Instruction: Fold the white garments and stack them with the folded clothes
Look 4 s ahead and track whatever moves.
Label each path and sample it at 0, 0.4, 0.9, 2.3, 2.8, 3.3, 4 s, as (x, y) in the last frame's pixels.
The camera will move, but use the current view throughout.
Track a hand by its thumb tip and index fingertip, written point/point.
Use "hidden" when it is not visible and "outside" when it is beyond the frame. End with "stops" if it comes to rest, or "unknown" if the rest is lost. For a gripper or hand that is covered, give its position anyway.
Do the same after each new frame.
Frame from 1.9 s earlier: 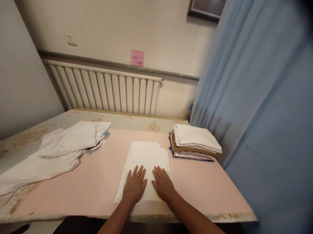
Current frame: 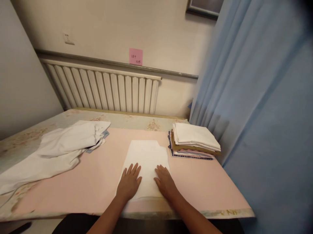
right hand: (157, 178)/(155, 170) (157, 180)/(155, 171) (158, 179)/(157, 170) (165, 177)/(166, 167) stops

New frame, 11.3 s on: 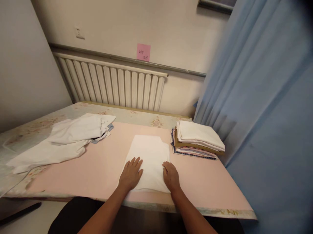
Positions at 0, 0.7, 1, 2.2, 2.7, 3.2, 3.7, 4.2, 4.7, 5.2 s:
folded white garment: (148, 161) (148, 161) (148, 161) (148, 161) (148, 161) (148, 161) (148, 161) (147, 162) (148, 162) (149, 179)
left hand: (141, 169)/(143, 160) (141, 169)/(143, 160) (141, 169)/(143, 161) (141, 169)/(143, 160) (141, 169)/(143, 160) (141, 169)/(143, 160) (141, 169)/(143, 160) (125, 163)/(134, 159) (127, 164)/(133, 160) (123, 177)/(128, 178)
right hand: (166, 169)/(162, 164) (166, 169)/(162, 164) (166, 169)/(162, 164) (173, 168)/(168, 162) (171, 168)/(166, 163) (172, 172)/(165, 165) (169, 169)/(165, 163) (167, 167)/(164, 163) (167, 167)/(164, 165) (172, 179)/(173, 182)

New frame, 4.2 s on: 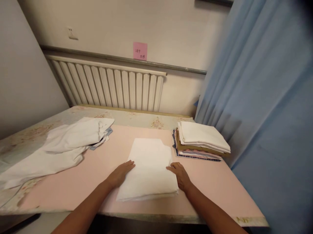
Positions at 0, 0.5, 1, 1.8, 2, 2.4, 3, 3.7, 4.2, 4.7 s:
folded white garment: (149, 167) (150, 167) (152, 188) (152, 169) (152, 168) (148, 169) (148, 170) stops
left hand: (126, 170)/(134, 165) (127, 171)/(134, 166) (123, 186)/(129, 188) (132, 171)/(129, 172) (129, 168)/(129, 170) (126, 169)/(125, 170) (123, 175)/(123, 171) (152, 173)/(153, 164) (155, 174)/(156, 163) (155, 174)/(156, 163)
right hand: (170, 173)/(166, 168) (170, 172)/(167, 171) (176, 187)/(178, 190) (175, 170)/(176, 174) (175, 168)/(175, 171) (173, 168)/(172, 172) (172, 169)/(172, 172) (172, 170)/(173, 173) (173, 170)/(173, 172) (163, 171)/(159, 163)

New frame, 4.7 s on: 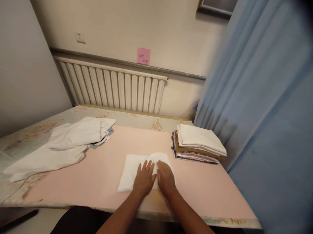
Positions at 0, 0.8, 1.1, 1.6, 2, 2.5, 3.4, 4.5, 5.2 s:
folded white garment: (146, 171) (146, 171) (146, 171) (146, 171) (146, 171) (146, 171) (146, 171) (165, 142) (203, 128)
left hand: (154, 174)/(155, 164) (144, 171)/(144, 161) (139, 171)/(139, 161) (137, 171)/(136, 161) (137, 171)/(135, 161) (137, 169)/(135, 161) (134, 170)/(132, 161) (149, 137)/(148, 135) (191, 123)/(189, 122)
right hand: (161, 171)/(158, 163) (157, 170)/(156, 162) (160, 171)/(160, 163) (162, 172)/(162, 164) (151, 174)/(150, 165) (157, 172)/(157, 163) (165, 171)/(165, 164) (190, 141)/(187, 136) (223, 129)/(221, 127)

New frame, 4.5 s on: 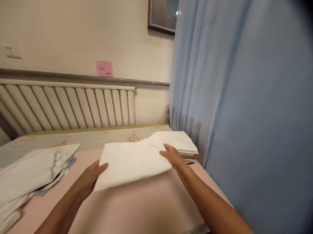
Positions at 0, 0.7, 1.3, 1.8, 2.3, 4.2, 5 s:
folded white garment: (134, 161) (174, 133) (172, 139) (176, 143) stops
crumpled white garment: (32, 170) (32, 170) (32, 170) (32, 170) (32, 170) (4, 182) (79, 205)
left hand: (110, 163)/(112, 159) (161, 132)/(160, 131) (161, 141)/(160, 140) (157, 146)/(156, 148) (105, 199)/(105, 198) (20, 175)/(22, 179) (115, 205)/(117, 203)
right hand: (160, 153)/(158, 147) (191, 130)/(190, 128) (181, 130)/(181, 126) (172, 143)/(170, 138) unknown

